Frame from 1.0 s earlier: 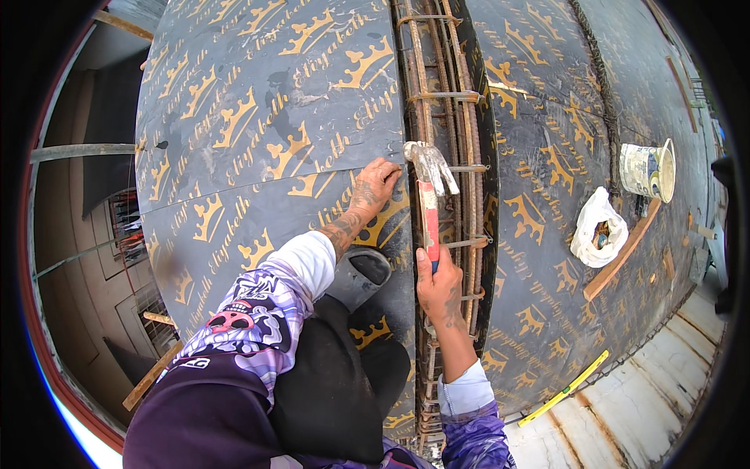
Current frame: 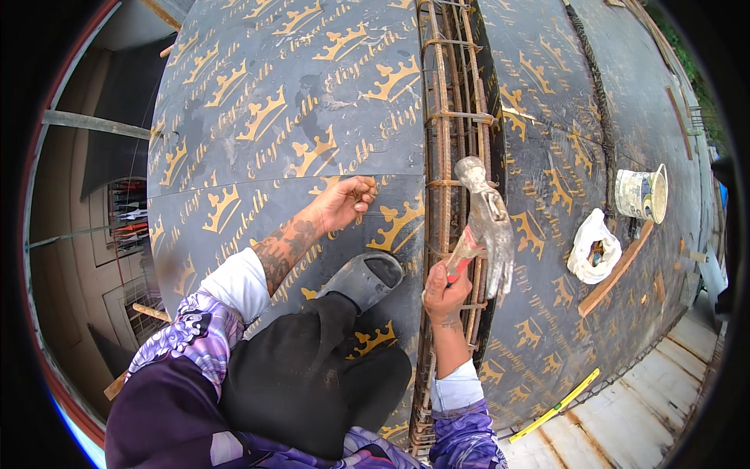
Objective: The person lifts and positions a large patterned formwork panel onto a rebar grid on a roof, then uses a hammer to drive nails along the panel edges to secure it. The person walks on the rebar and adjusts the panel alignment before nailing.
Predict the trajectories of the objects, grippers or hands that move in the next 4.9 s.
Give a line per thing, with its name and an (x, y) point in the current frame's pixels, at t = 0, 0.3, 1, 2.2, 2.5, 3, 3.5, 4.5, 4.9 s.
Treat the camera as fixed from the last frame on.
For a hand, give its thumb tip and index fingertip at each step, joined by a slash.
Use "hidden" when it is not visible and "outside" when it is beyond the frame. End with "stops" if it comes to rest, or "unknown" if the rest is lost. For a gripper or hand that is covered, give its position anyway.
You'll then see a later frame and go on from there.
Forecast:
claw hammer with red handle: (473, 232) (464, 206) (434, 223) (344, 447) (346, 450) (346, 443) (277, 399) (285, 451) (284, 458)
small metal nail: hidden (371, 185) (369, 192) outside outside (379, 468) (316, 434) hidden hidden
left hand: (368, 186)/(372, 183) (360, 194)/(368, 191) (362, 203)/(366, 204) outside outside (373, 468)/(374, 465) (318, 434)/(319, 432) (304, 439)/(305, 438) (307, 439)/(307, 440)
right hand: (436, 256)/(442, 255) (432, 251)/(436, 251) (427, 266)/(435, 274) (331, 444)/(321, 444) (329, 448)/(323, 445) (324, 439)/(321, 434) (281, 400)/(275, 384) (288, 448)/(283, 439) (289, 454)/(284, 446)

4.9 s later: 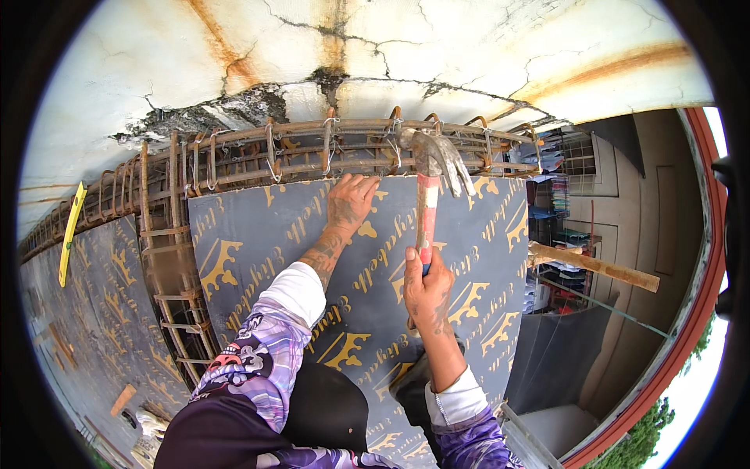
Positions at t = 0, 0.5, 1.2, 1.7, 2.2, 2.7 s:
claw hammer with red handle: (428, 202) (459, 217) (419, 200) (439, 229) (499, 297) (498, 289)
left hand: (375, 188)/(375, 181) (346, 193)/(349, 183) (355, 187)/(359, 178) (348, 187)/(349, 178) (358, 225)/(365, 225) (476, 242)/(477, 241)
right hand: (407, 250)/(414, 262) (415, 261)/(413, 271) (405, 238)/(410, 244) (429, 269)/(436, 283) (497, 326)/(501, 330) (510, 321)/(510, 318)

